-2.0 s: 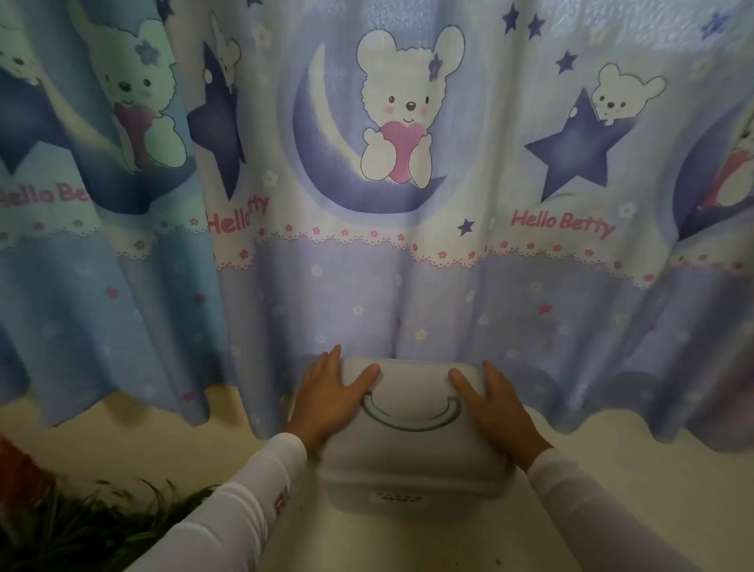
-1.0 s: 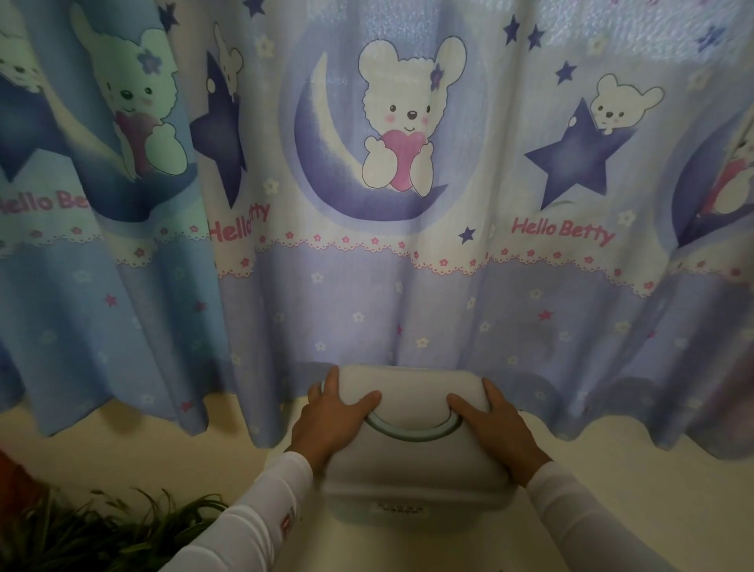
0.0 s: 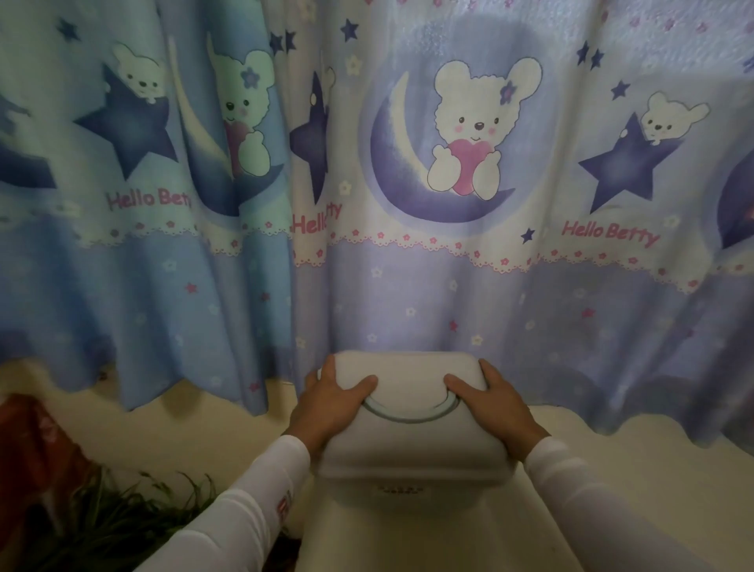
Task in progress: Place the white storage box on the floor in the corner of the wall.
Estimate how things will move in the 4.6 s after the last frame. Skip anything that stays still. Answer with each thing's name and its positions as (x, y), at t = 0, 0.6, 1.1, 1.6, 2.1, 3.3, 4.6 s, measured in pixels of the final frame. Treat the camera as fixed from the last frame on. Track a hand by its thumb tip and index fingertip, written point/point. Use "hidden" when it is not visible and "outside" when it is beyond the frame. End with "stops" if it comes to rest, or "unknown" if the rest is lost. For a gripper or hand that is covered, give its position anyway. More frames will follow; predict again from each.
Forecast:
white storage box with curved handle: (411, 425) (366, 467) outside outside hidden hidden hidden
left hand: (373, 373)/(333, 351) (314, 417)/(252, 393) outside unknown
right hand: (448, 371)/(475, 357) (401, 400)/(416, 375) (220, 529)/(256, 455) outside unknown

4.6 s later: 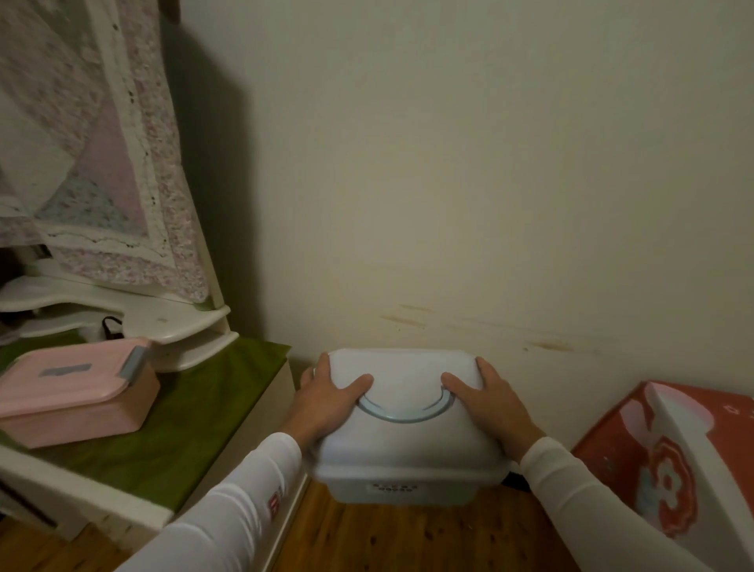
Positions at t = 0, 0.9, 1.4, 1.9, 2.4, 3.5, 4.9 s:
white storage box with curved handle: (404, 422) (378, 341) (376, 358) (384, 404) (386, 435) (388, 457) (389, 461)
left hand: (371, 372)/(330, 352) (360, 320)/(340, 315) (355, 344)/(343, 336) (362, 389)/(346, 384) (365, 421)/(350, 417) (370, 445)/(359, 441) (371, 436)/(357, 431)
right hand: (444, 371)/(474, 354) (406, 323)/(436, 321) (400, 347)/(426, 344) (404, 394)/(429, 397) (404, 428)/(421, 433) (405, 453)/(424, 456) (407, 446)/(426, 448)

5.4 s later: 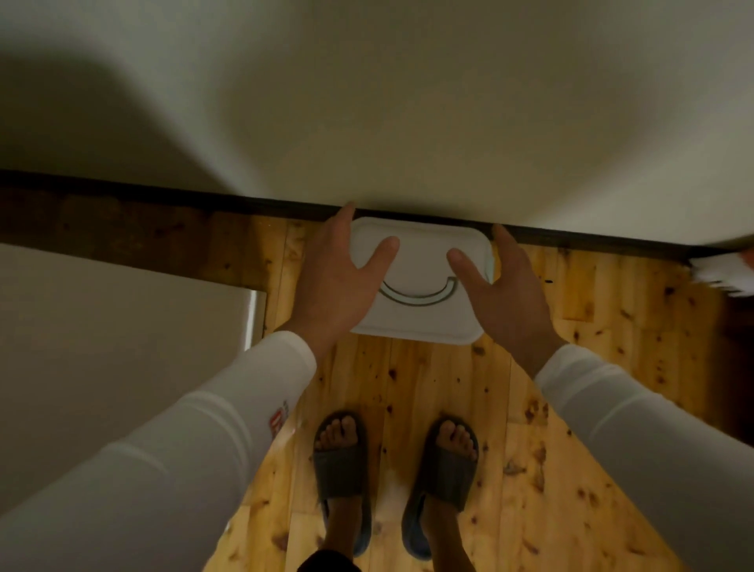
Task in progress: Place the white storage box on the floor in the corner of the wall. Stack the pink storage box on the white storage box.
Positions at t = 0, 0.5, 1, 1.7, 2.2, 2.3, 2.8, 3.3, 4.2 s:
left hand: (392, 233)/(346, 198) (420, 241)/(349, 170) unknown
right hand: (454, 250)/(500, 220) (465, 259)/(532, 201) unknown

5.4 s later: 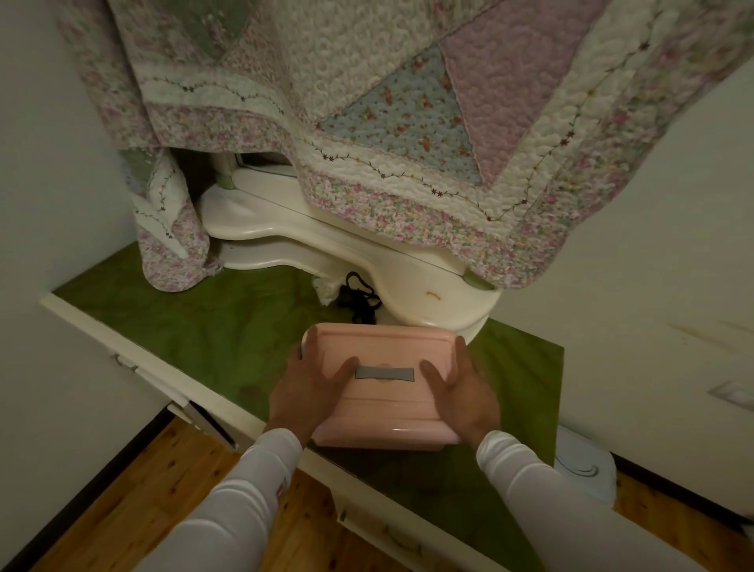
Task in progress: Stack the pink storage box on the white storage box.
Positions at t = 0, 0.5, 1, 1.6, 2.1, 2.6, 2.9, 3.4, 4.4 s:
pink storage box with gray latches: (384, 384) (448, 392) (616, 441) outside outside (733, 415) (695, 421) (647, 439) (603, 446)
left hand: (354, 355)/(310, 323) (420, 355)/(378, 314) (590, 393)/(531, 341) outside/(703, 379) outside/(715, 369) (705, 377)/(650, 342) (671, 390)/(625, 360) (626, 416)/(591, 384) (586, 429)/(559, 402)
right hand: (425, 359)/(461, 333) (497, 370)/(535, 347) (692, 431)/(727, 412) outside outside outside (747, 417)/outside (686, 435)/(708, 434) (634, 446)/(649, 446)

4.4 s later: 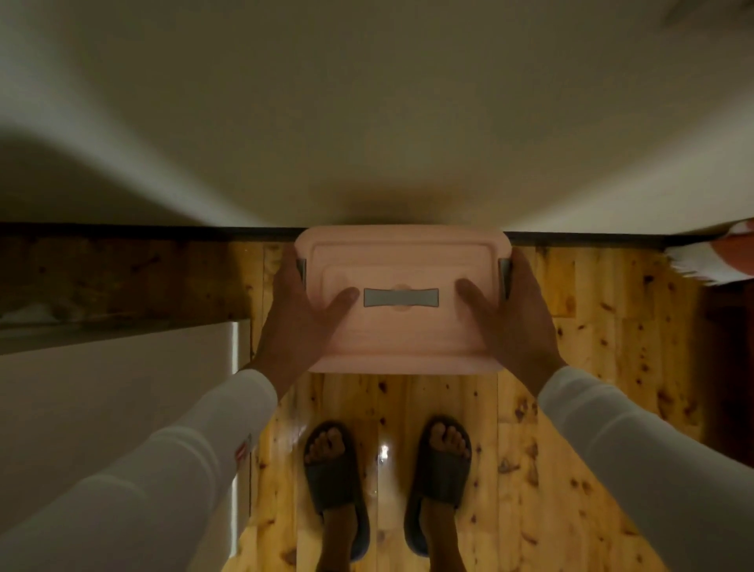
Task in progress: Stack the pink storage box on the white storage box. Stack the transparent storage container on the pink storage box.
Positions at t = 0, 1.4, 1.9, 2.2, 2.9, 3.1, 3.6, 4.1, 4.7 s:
left hand: (352, 285)/(292, 239) (335, 277)/(282, 240) (340, 297)/(289, 245) (375, 335)/(312, 252) unknown
right hand: (460, 278)/(501, 248) (476, 280)/(530, 246) (500, 305)/(562, 253) (544, 334)/(626, 251) unknown

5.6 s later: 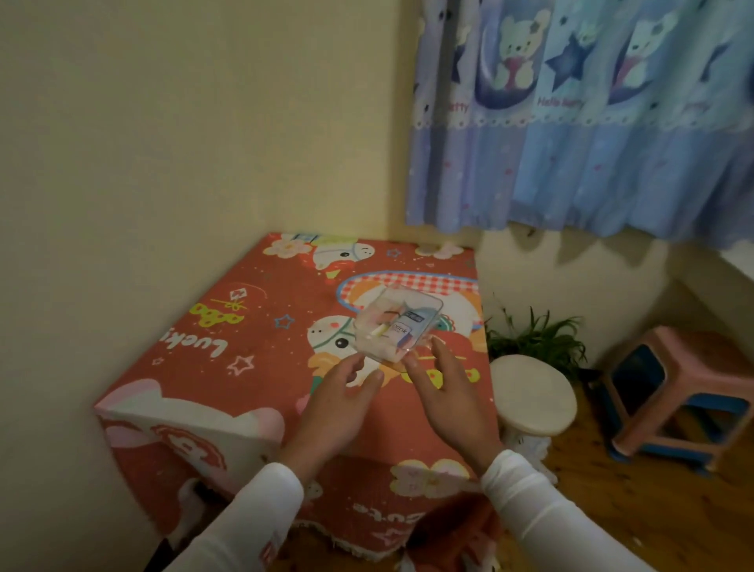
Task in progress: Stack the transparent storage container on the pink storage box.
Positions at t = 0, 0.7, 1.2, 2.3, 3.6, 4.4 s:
transparent storage container: (397, 324) (397, 324) (394, 329) (398, 337) (399, 348) (400, 354)
left hand: (379, 366)/(366, 346) (389, 305)/(383, 300) (381, 313)/(359, 306) (385, 310)/(365, 316) (374, 311)/(352, 317) (380, 312)/(365, 319)
right hand: (409, 356)/(427, 330) (419, 287)/(431, 278) (415, 285)/(427, 280) (424, 296)/(421, 295) (426, 303)/(428, 310) (415, 306)/(418, 317)

